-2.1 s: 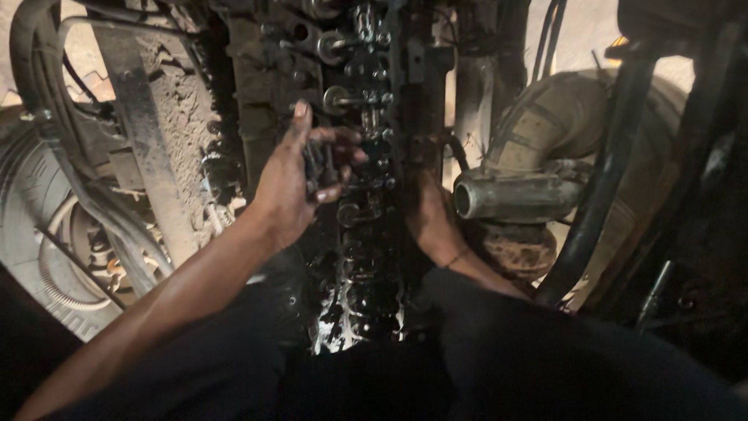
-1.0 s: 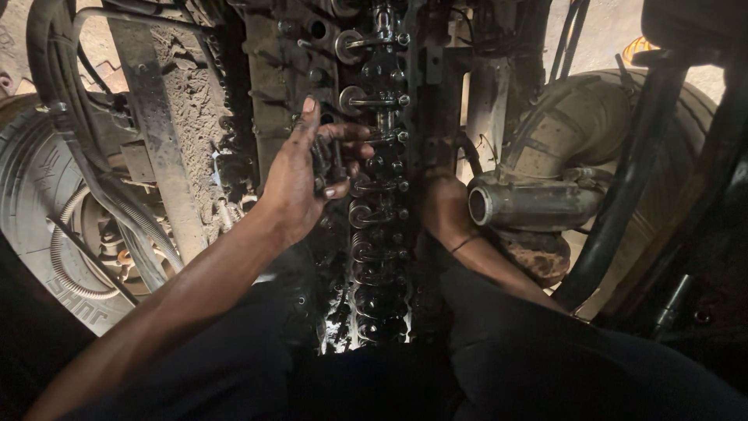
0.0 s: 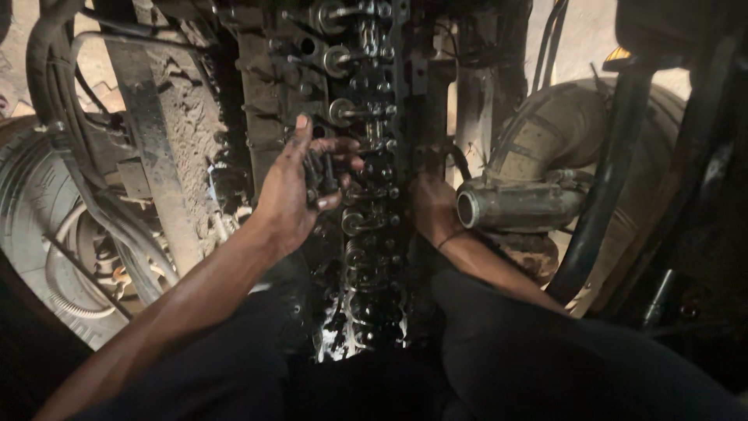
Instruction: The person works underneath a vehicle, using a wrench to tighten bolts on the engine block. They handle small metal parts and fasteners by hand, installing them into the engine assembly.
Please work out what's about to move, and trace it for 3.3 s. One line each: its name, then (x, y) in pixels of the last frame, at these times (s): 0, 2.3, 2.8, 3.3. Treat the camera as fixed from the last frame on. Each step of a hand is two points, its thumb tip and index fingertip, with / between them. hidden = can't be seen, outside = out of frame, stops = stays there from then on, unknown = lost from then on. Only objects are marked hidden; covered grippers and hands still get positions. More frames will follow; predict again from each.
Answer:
right hand: (415, 199)/(418, 187) (567, 212)/(581, 183) (566, 213)/(587, 184) (580, 215)/(596, 191)

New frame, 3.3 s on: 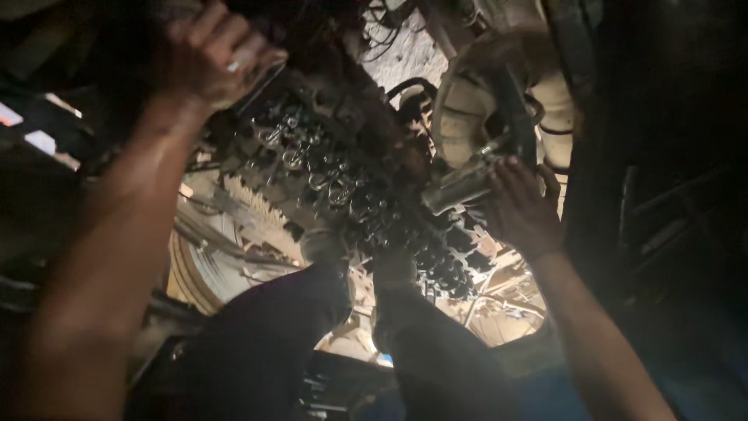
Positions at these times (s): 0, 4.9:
left hand: (270, 59)/(241, 47) (318, 138)/(321, 145)
right hand: (488, 194)/(494, 171) (396, 187)/(399, 183)

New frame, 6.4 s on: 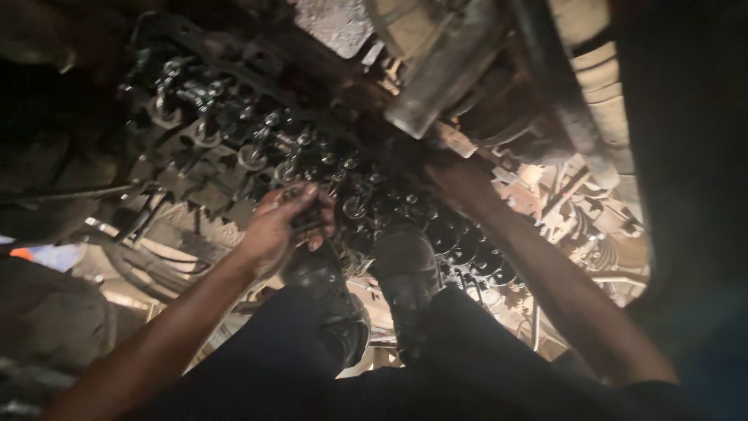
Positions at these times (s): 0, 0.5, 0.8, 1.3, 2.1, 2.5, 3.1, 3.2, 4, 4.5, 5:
handful of dark metal bolts: (306, 214) (307, 216) (305, 215) (308, 218) (311, 222) (311, 221) (317, 229) (317, 225) (338, 226) (313, 221) (313, 221)
left hand: (311, 189)/(324, 206) (312, 188)/(325, 205) (309, 189)/(324, 206) (310, 192)/(325, 208) (317, 194)/(330, 213) (316, 191)/(329, 209) (314, 189)/(346, 207) (308, 182)/(355, 202) (325, 190)/(362, 194) (306, 180)/(342, 206) (310, 183)/(344, 207)
right hand: (435, 180)/(433, 170) (437, 181)/(434, 176) (440, 183)/(440, 178) (439, 177)/(434, 170) (439, 177)/(439, 174) (439, 176)/(440, 174) (439, 175)/(440, 173) (437, 174)/(436, 172) (367, 222)/(364, 201) (491, 205)/(490, 192) (481, 207)/(472, 194)

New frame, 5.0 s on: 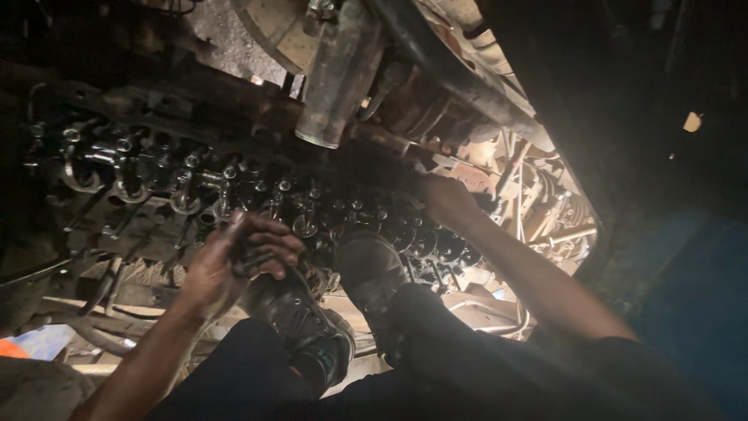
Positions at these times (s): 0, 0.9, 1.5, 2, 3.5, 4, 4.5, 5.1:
handful of dark metal bolts: (248, 253) (253, 258) (253, 253) (250, 259) (254, 263) (257, 259) (277, 281) hidden
left hand: (236, 217)/(277, 232) (243, 219)/(280, 233) (238, 217)/(278, 234) (239, 220)/(278, 237) (241, 219)/(284, 238) (242, 217)/(287, 232) (279, 245)/(313, 257) (288, 287)/(314, 298)
right hand: (429, 198)/(418, 187) (418, 194)/(417, 187) (427, 203)/(414, 189) (435, 195)/(426, 193) (432, 196)/(419, 190) (432, 199)/(423, 191) (425, 197)/(415, 191) (392, 181)/(381, 177)

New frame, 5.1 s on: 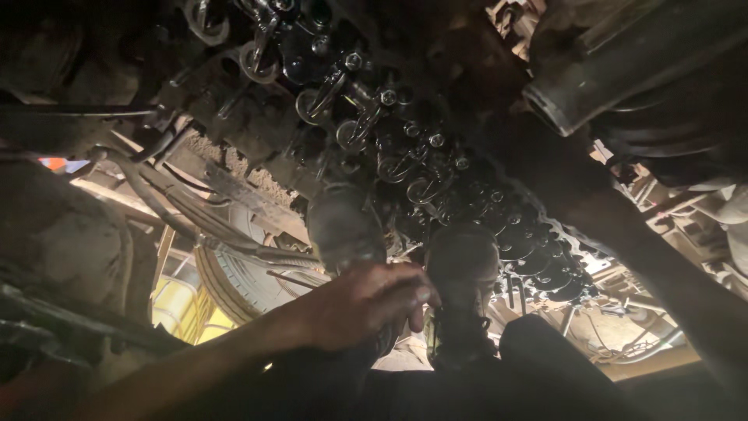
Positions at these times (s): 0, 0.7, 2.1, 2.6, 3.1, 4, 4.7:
handful of dark metal bolts: hidden hidden (408, 285) (400, 281) (396, 277) (392, 276) (391, 271)
left hand: (423, 290)/(435, 305) (416, 285)/(430, 303) (435, 292)/(438, 290) (421, 287)/(427, 288) (416, 281)/(425, 282) (415, 287)/(421, 284) (411, 281)/(417, 281)
right hand: (523, 176)/(512, 164) (538, 195)/(525, 182) (535, 177)/(546, 168) (522, 140)/(534, 109) (524, 143)/(530, 145) (514, 119)/(505, 99) (489, 162)/(487, 168)

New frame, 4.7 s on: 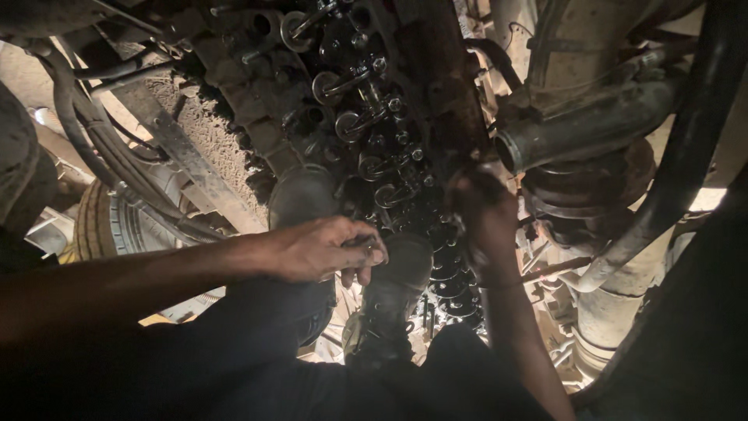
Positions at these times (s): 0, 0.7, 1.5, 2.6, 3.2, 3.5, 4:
handful of dark metal bolts: (361, 248) (361, 247) (371, 235) (365, 232) (369, 225) (372, 220) (377, 213)
left hand: (381, 257)/(378, 264) (379, 252)/(380, 261) (385, 241)/(391, 249) (382, 232)/(390, 243) (400, 179)/(432, 198) (418, 193)/(435, 202) (403, 177)/(410, 204)
right hand: (459, 183)/(456, 187) (471, 182)/(465, 182) (473, 175)/(477, 168) (481, 163)/(486, 165) (429, 240)/(445, 222) (416, 246)/(434, 221) (528, 293)/(539, 287)

